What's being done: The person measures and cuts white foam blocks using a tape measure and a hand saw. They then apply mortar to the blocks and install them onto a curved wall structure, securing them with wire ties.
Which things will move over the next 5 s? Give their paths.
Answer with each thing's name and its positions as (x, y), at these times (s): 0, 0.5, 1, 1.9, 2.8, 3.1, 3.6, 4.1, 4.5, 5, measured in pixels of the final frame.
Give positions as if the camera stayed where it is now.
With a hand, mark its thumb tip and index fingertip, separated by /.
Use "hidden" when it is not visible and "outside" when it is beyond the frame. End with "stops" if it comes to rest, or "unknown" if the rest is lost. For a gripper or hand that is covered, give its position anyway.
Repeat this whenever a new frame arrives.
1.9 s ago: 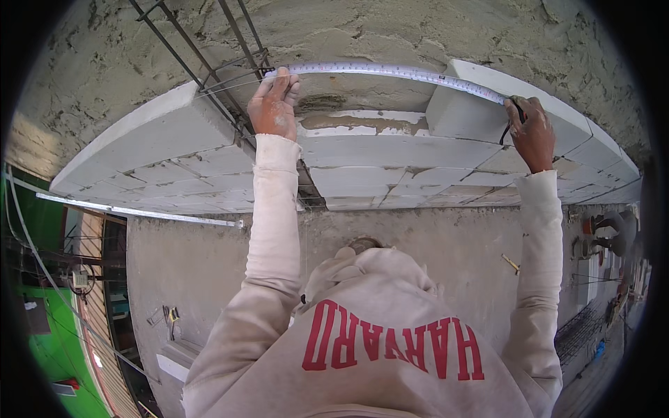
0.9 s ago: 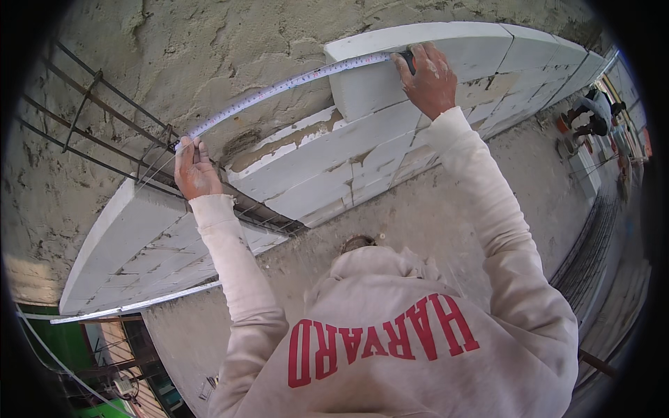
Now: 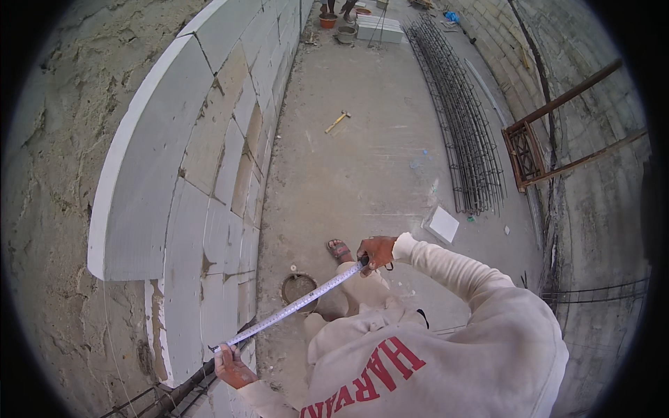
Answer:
orange and black tape measure: (365, 261) (364, 237) (416, 190) (456, 189) (468, 213) (504, 257) (522, 326) (526, 372) (524, 384) (522, 397)
left hand: (220, 348)/(223, 348) (344, 231)/(340, 233) (410, 175)/(413, 189) (464, 187)/(459, 192) (472, 219)/(469, 216) (505, 264)/(503, 260) (520, 323)/(521, 319) (525, 376)/(525, 374) (523, 371)/(524, 368) (519, 398)/(520, 396)
right hand: (367, 275)/(369, 264) (366, 244)/(368, 235) (419, 179)/(416, 192) (478, 217)/(478, 222) (468, 409)/(464, 403) (488, 400)/(488, 401) (463, 417)/outside (466, 403)/(460, 408) outside outside

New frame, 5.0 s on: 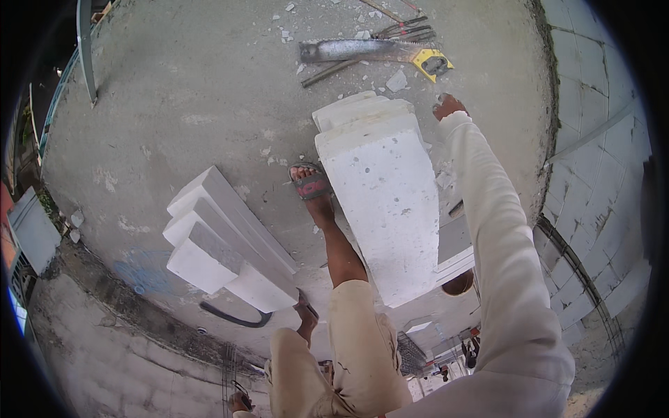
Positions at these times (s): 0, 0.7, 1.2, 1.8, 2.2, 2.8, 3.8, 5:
orange and black tape measure: (245, 400) (235, 403) (239, 368) (287, 386) (289, 399) (281, 312) (288, 169) (263, 242)
hand saw with yellow handle: (378, 52) (455, 128) (464, 371) (415, 402) (417, 387) (432, 333) (436, 280) (436, 280)
long white foam block: (385, 204) (385, 204) (385, 204) (385, 204) (385, 204) (385, 204) (367, 224) (365, 242)
left hand: (237, 391)/(241, 393) (228, 391)/(232, 395) (228, 359)/(235, 364) (288, 383)/(288, 382) (296, 397)/(293, 394) (294, 301)/(291, 295) (316, 165)/(295, 123) (284, 235)/(274, 199)
right hand: (434, 107)/(441, 100) (480, 175)/(485, 165) (439, 376)/(451, 375) (407, 402)/(409, 398) (405, 389)/(402, 388) (396, 349)/(409, 341) (426, 271)/(414, 262) (425, 281)/(435, 280)

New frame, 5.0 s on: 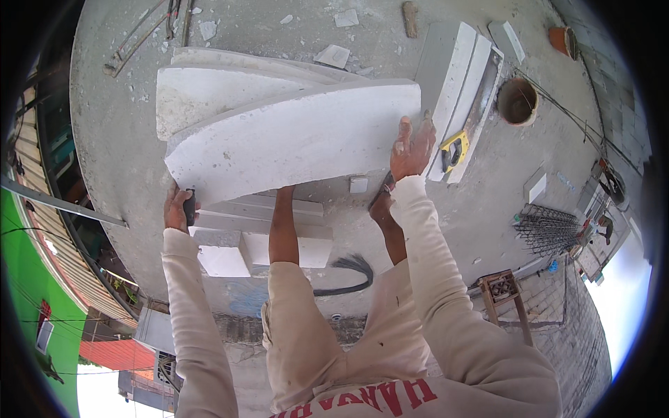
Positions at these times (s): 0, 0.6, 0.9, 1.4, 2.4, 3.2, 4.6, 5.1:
orange and black tape measure: (189, 207) (217, 195) (326, 174) (196, 152) (188, 131) (206, 130) hidden hidden
hand saw with yellow handle: (473, 117) (473, 117) (473, 117) (473, 117) (486, 135) (315, 185) (300, 195) (332, 199)
long white foam block: (298, 139) (320, 126) stops
left hand: (189, 193)/(182, 176) (218, 174)/(213, 173) (348, 187)/(319, 170) (204, 127)/(189, 137) (200, 129)/(189, 134) (216, 127)/(205, 125) (315, 285)/(311, 267) (334, 268)/(323, 244)
right hand: (403, 123)/(429, 113) (431, 117)/(438, 116) (341, 166)/(338, 180) (459, 87)/(455, 92) (472, 181)/(470, 181) (328, 288)/(339, 264) (311, 295)/(322, 271) (316, 302)/(333, 263)

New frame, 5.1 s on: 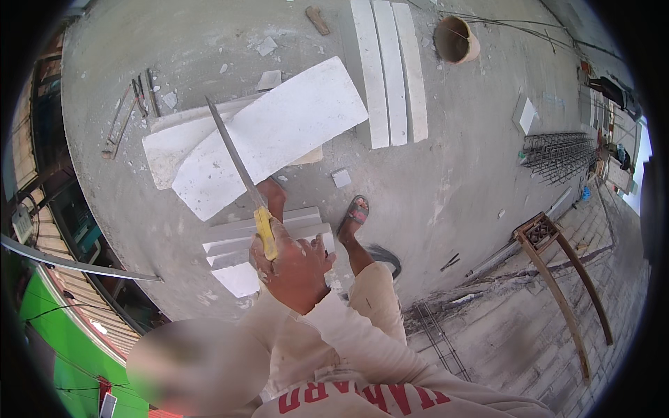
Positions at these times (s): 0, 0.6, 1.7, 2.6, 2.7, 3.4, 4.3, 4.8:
hand saw with yellow handle: (246, 178) (332, 167) (231, 186) (227, 204) (223, 195) (219, 173) (405, 81) (399, 78)
long white foam block: (272, 133) (272, 133) (262, 139) (263, 129) (262, 128) (264, 130) (267, 145) (257, 172)
left hand: (332, 255)/(318, 238) (380, 149)/(364, 130) (189, 188)/(205, 208) (177, 173)/(191, 185) (177, 174)/(191, 185) (172, 173)/(192, 187) (164, 191)/(170, 189) (156, 186)/(164, 194)
right hand: (259, 256)/(268, 225) (280, 234)/(290, 215) (265, 225)/(273, 217) (265, 240)/(269, 235) (262, 234)/(267, 230) (256, 224)/(262, 210) (386, 121)/(402, 111) (358, 157)/(358, 148)

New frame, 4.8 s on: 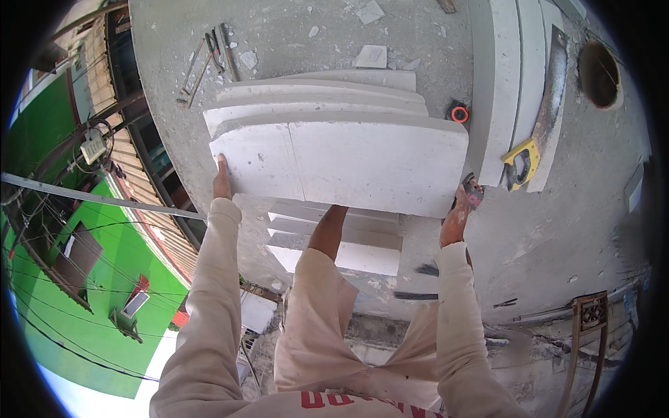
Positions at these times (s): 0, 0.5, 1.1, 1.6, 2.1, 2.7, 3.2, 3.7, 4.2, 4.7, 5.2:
orange and black tape measure: (457, 112) (457, 112) (441, 186) (417, 258) (294, 204) (252, 151) (255, 151) (302, 242) (481, 194) (520, 164) (520, 164)
hand saw with yellow handle: (544, 115) (544, 115) (544, 115) (544, 115) (544, 115) (544, 115) (544, 115) (544, 115) (544, 115) (549, 134) (493, 104)
long white foam block: (340, 165) (345, 165) (340, 161) (340, 161) (340, 161) (340, 161) (340, 161) (340, 161) (340, 161) (340, 161) (341, 147)
left hand: (220, 157)/(232, 160) (224, 177)/(236, 176) (246, 210)/(256, 220) (419, 271)/(415, 257) (308, 217)/(285, 222) (257, 158)/(242, 163) (260, 163)/(246, 167) (310, 250)/(307, 245) (511, 206)/(495, 195) (500, 97)/(481, 76) (218, 167)/(229, 164)
right hand: (459, 192)/(464, 178) (464, 162)/(466, 153) (457, 138)/(460, 119) (405, 289)/(423, 262) (429, 228)/(431, 230) (467, 142)/(472, 136) (475, 152)/(479, 150) (528, 235)/(528, 231) (510, 210)/(513, 206) (510, 178)/(520, 170) (458, 171)/(465, 176)

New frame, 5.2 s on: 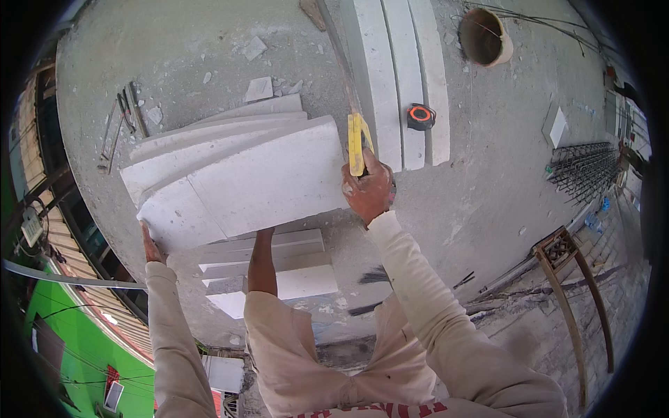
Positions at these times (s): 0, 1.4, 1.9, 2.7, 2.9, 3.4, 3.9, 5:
hand saw with yellow handle: (349, 89) (262, 257) (298, 277) (291, 290) (289, 297) (228, 243) (275, 300) (236, 250)
long white foam block: (249, 185) (276, 141) (274, 137) (281, 138) stops
left hand: (140, 226)/(151, 223) (207, 255)/(220, 236) (205, 249)/(226, 229) (208, 240)/(232, 227) (209, 241)/(233, 227) (209, 242)/(232, 229) (209, 250)/(229, 233) (214, 248)/(235, 233)
right hand: (345, 163)/(354, 167) (343, 277)/(349, 258) (383, 306)/(383, 288) (384, 338)/(388, 315) (374, 337)/(377, 316) (321, 288)/(322, 272) (357, 333)/(357, 316) (340, 296)/(341, 278)

